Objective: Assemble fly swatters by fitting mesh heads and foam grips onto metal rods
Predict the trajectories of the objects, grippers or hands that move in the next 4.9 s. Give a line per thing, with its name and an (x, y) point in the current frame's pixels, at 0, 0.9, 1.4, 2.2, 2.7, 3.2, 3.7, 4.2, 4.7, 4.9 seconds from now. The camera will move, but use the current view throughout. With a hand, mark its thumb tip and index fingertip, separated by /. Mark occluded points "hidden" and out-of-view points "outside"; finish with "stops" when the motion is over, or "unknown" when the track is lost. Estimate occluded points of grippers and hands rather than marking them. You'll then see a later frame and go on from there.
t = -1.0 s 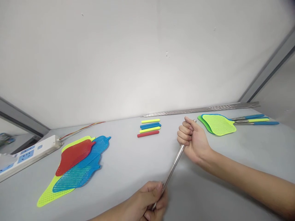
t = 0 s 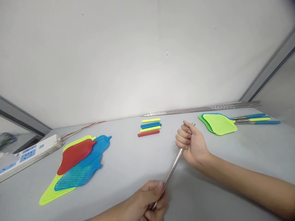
metal rod: (174, 166) (173, 168) (173, 168) (173, 171) (173, 172) (173, 173) (172, 175) (171, 175) (169, 179) (169, 180)
left hand: (161, 177)/(161, 205) (162, 175)/(162, 206) (162, 176)/(161, 207) (162, 174)/(162, 207) (165, 174)/(164, 208) (164, 173)/(164, 206) (164, 174)/(163, 205) (158, 169)/(171, 200) (168, 178)/(166, 193) (166, 179)/(165, 194)
right hand: (185, 122)/(190, 134) (184, 126)/(189, 138) (184, 126)/(189, 138) (183, 131)/(187, 144) (182, 134)/(186, 147) (181, 136)/(184, 149) (180, 138)/(183, 152) (180, 140)/(182, 154) (176, 144)/(179, 157) (176, 144)/(179, 157)

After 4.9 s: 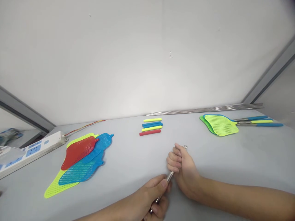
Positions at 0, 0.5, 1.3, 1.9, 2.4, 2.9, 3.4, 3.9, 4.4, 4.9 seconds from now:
metal rod: (169, 178) (168, 177) (169, 174) (173, 162) (175, 156) (176, 156) (173, 162) (172, 164) stops
left hand: (167, 177)/(165, 192) (166, 177)/(169, 195) (168, 174)/(174, 193) (168, 177)/(171, 194) (164, 173)/(167, 194) (163, 174)/(162, 193) (164, 177)/(161, 195) (165, 179)/(161, 196) stops
right hand: (177, 144)/(179, 156) (172, 143)/(177, 152) (173, 137)/(181, 142) (178, 127)/(186, 131) (180, 123)/(188, 127) (184, 122)/(192, 130) (180, 129)/(188, 139) (178, 133)/(186, 142) (179, 133)/(187, 143) unknown

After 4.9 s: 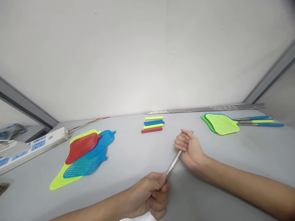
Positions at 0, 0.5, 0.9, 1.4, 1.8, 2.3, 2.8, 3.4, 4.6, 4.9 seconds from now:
metal rod: (175, 161) (175, 164) (176, 165) (175, 167) (175, 163) (178, 155) (180, 162) (187, 174) (190, 178) (188, 174)
left hand: (167, 177)/(164, 191) (168, 176)/(164, 193) (167, 176)/(164, 195) (167, 175)/(164, 195) (168, 172)/(166, 192) (164, 164)/(170, 187) (168, 173)/(167, 193) (172, 184)/(166, 203) stops

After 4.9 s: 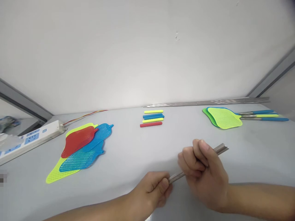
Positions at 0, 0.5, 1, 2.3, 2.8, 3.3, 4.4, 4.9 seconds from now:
metal rod: (188, 171) (179, 166) (177, 163) (171, 156) (168, 152) (167, 144) (166, 139) (166, 135)
left hand: (171, 179)/(165, 197) (169, 176)/(170, 199) (170, 175)/(173, 200) (164, 167)/(170, 182) (160, 161)/(163, 177) (152, 153)/(161, 166) (151, 147)/(157, 158) (149, 145)/(151, 148)
right hand: (201, 142)/(205, 165) (185, 129)/(191, 148) (180, 126)/(185, 141) (174, 128)/(180, 136) (176, 126)/(180, 134) (179, 125)/(177, 132) (176, 125)/(174, 132) (177, 123)/(171, 131)

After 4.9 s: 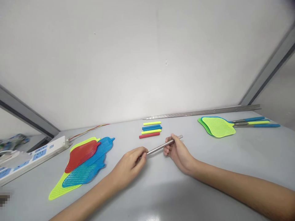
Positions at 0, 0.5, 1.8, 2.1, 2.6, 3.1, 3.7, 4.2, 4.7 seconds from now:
metal rod: (164, 145) (159, 144) (155, 147) (156, 147) (156, 145) (157, 143) (157, 140) (163, 147) (164, 153)
red mesh swatter head: (82, 156) (82, 156) (81, 155) (82, 140) (103, 141) (124, 172) (129, 193) (129, 194) (124, 204)
left hand: (148, 156)/(150, 159) (144, 150)/(147, 150) (96, 144)/(98, 137) (85, 140)/(89, 131) (94, 139)/(96, 130) (124, 150)/(126, 147) (140, 165)/(141, 162) (139, 164)/(140, 162) (140, 165)/(140, 165)
right hand: (173, 134)/(168, 142) (171, 136)/(165, 142) (169, 138)/(164, 143) (169, 138)/(163, 143) (170, 137)/(163, 142) (171, 137)/(164, 140) (170, 138)/(165, 138) (174, 136)/(170, 142) (171, 138)/(169, 146)

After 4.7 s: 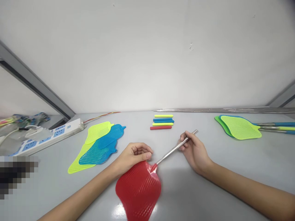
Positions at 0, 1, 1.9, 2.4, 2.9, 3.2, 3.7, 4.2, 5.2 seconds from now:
metal rod: (177, 147) (177, 149) (178, 144) (181, 141) (181, 142) (181, 142) (182, 144) (182, 143) (179, 141)
red mesh swatter head: (139, 191) (138, 191) (143, 174) (143, 171) (144, 171) (144, 172) (146, 176) (145, 174) (141, 173)
left hand: (152, 155)/(152, 155) (144, 187)/(152, 160) (150, 179)/(150, 147) (150, 175)/(152, 146) (151, 174)/(155, 146) (151, 176)/(156, 148) (151, 182)/(162, 152) (149, 179)/(160, 150) (146, 178)/(156, 147)
right hand: (188, 132)/(184, 141) (185, 132)/(182, 141) (187, 131)/(183, 139) (193, 130)/(189, 137) (192, 130)/(188, 137) (193, 130)/(189, 138) (195, 128)/(190, 138) (193, 129)/(189, 137) (192, 130)/(185, 136)

